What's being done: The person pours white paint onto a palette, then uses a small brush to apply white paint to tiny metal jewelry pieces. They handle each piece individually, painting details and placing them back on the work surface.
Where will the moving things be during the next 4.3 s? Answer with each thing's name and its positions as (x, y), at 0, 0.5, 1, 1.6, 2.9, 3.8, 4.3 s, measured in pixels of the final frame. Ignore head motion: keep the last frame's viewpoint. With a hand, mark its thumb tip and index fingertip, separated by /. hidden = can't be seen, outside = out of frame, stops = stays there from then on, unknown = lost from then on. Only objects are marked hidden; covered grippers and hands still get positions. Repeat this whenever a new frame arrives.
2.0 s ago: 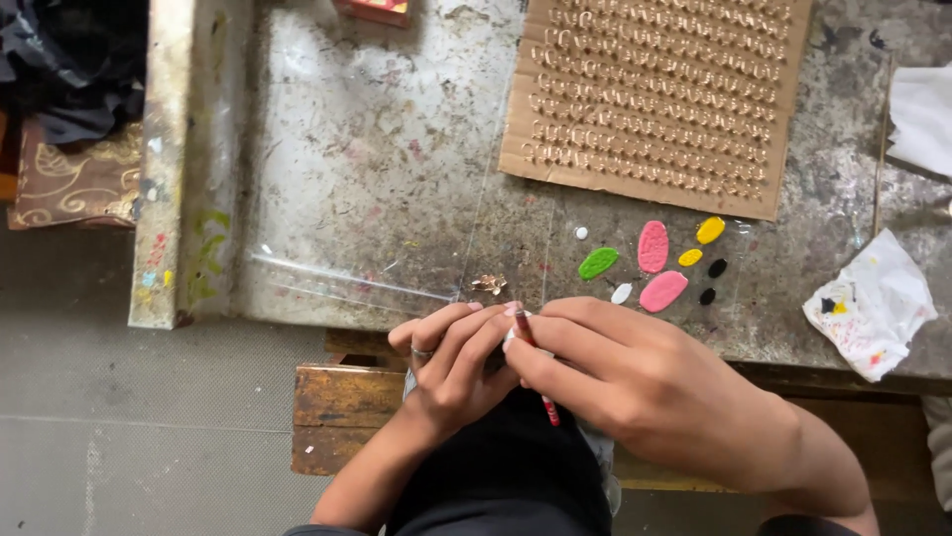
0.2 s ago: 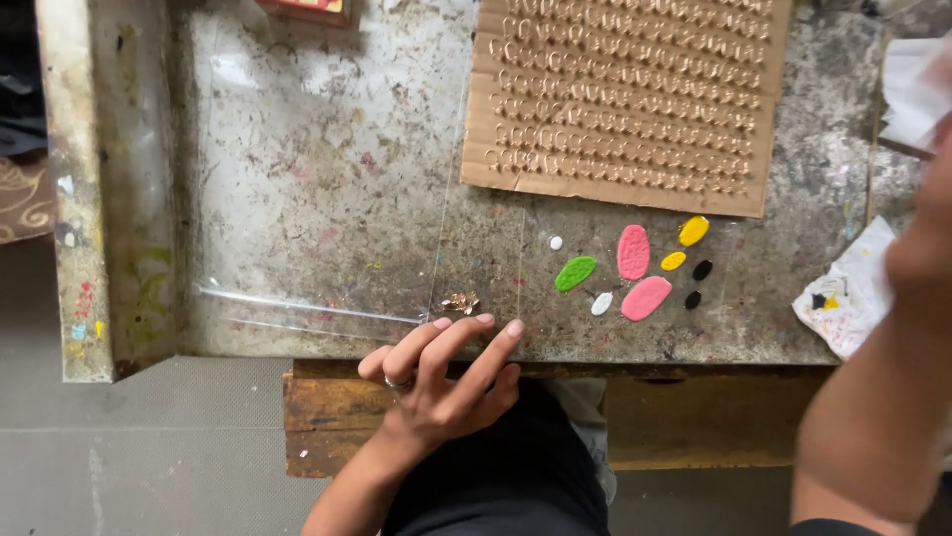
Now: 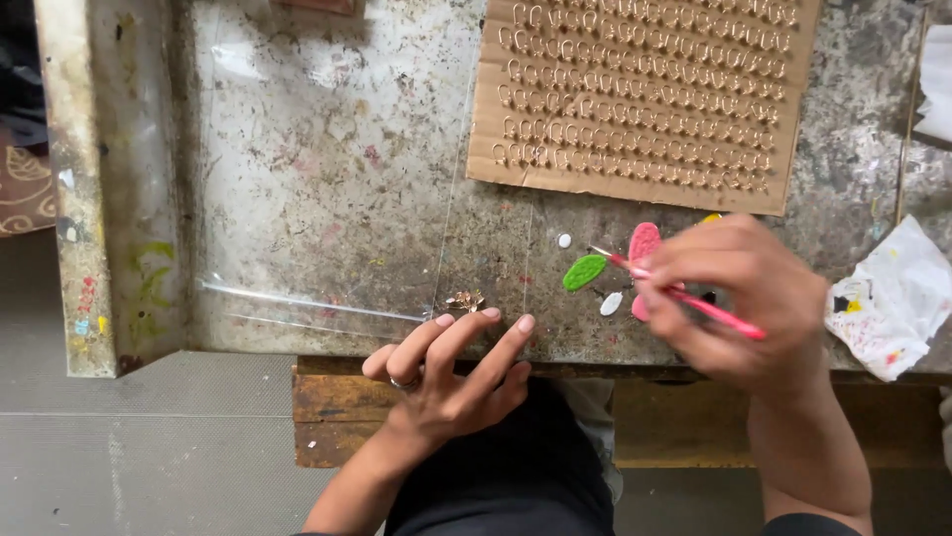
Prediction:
small red brush: (678, 293) (633, 290) (638, 283) (635, 293) (636, 284) stops
right hand: (647, 287)/(666, 279) (605, 290)/(616, 280) stops

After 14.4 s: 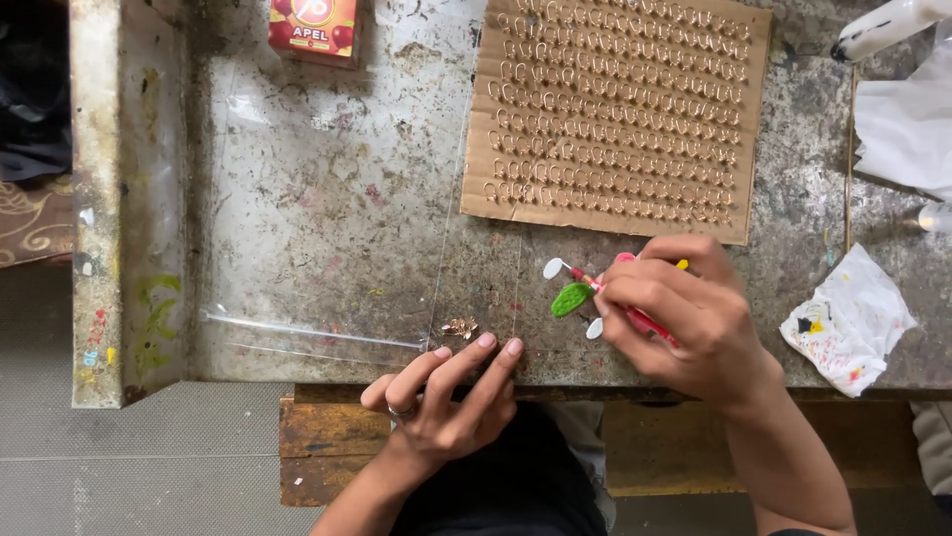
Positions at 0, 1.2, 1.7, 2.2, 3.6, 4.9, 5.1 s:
small red brush: (620, 304) (619, 320) (762, 363) (942, 412) hidden (795, 437) (802, 430)
left hand: (506, 380)/(516, 347) (504, 380)/(515, 349) (516, 383)/(521, 351) (517, 379)/(520, 352) (502, 385)/(499, 357) (442, 351)/(460, 363) (472, 384)/(467, 388)
right hand: (594, 309)/(603, 307) (597, 317)/(606, 314) (744, 371)/(726, 337) (931, 395)/(949, 369) outside (787, 394)/(777, 372) (780, 389)/(785, 374)

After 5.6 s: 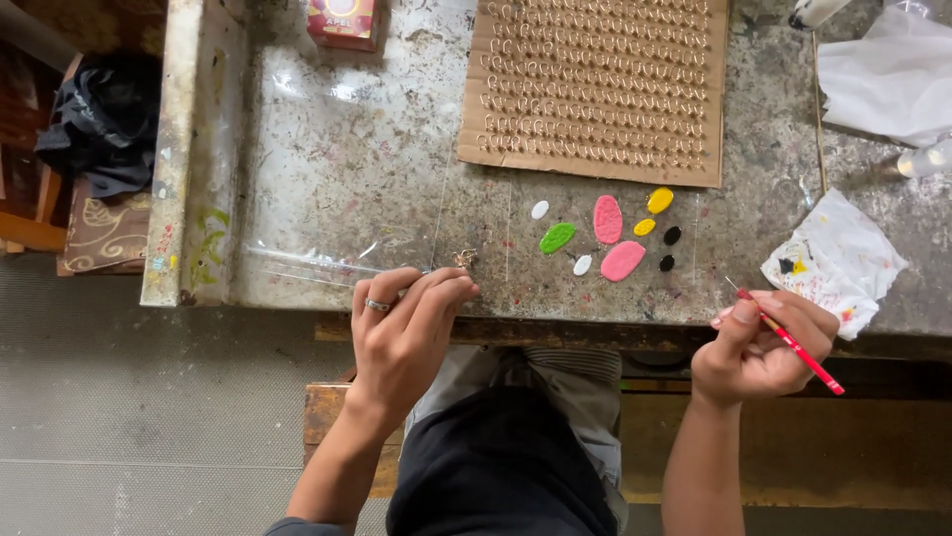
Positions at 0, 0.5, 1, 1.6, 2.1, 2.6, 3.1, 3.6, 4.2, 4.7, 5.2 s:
small red brush: (788, 339) (788, 340) (731, 313) (591, 217) (622, 262) (572, 325) (563, 329) (558, 325) stops
left hand: (471, 282)/(468, 288) (474, 227)/(481, 244) (497, 338)/(511, 340) (482, 315)/(481, 305) (478, 310)/(477, 304) (485, 309)/(479, 298) stops
right hand: (761, 304)/(772, 304) (760, 306)/(772, 306) (688, 287)/(699, 286) (553, 220)/(564, 203) (570, 255)/(571, 250) (524, 311)/(532, 312) (519, 316)/(526, 315) (515, 312)/(523, 312) (515, 309)/(522, 311) (514, 317)/(522, 315) (513, 321)/(521, 317)

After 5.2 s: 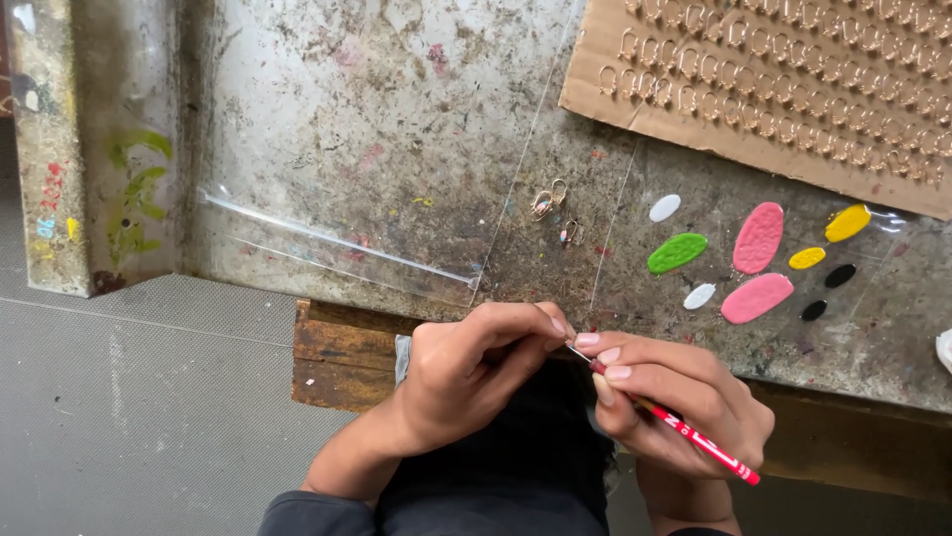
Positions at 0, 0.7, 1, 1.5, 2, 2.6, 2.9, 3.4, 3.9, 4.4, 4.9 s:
small red brush: (666, 417) (668, 415) (667, 414) (668, 415) (687, 423) (814, 491) (833, 499) (834, 490) (827, 481) (821, 477) (867, 444)
tiny gold earring: (570, 342) (570, 343) (570, 343) (570, 343) (569, 345) (567, 376) (570, 354) (574, 317) (579, 280) stops
left hand: (552, 344)/(549, 323) (549, 345)/(549, 325) (552, 344)/(551, 324) (550, 343)/(550, 323) (548, 344)/(551, 327) (551, 369)/(556, 364) (560, 289)/(570, 299) (544, 260)/(575, 275) (532, 233)/(584, 241) (539, 231)/(578, 252) (554, 394)/(579, 378)
right hand: (602, 385)/(613, 376) (604, 381)/(617, 378) (604, 379)/(618, 377) (605, 379)/(618, 376) (619, 386)/(643, 384) (738, 438)/(772, 438) (788, 459)/(814, 458) (791, 446)/(816, 448) (778, 436)/(803, 438) (771, 433)/(796, 434) (812, 372)/(819, 369)

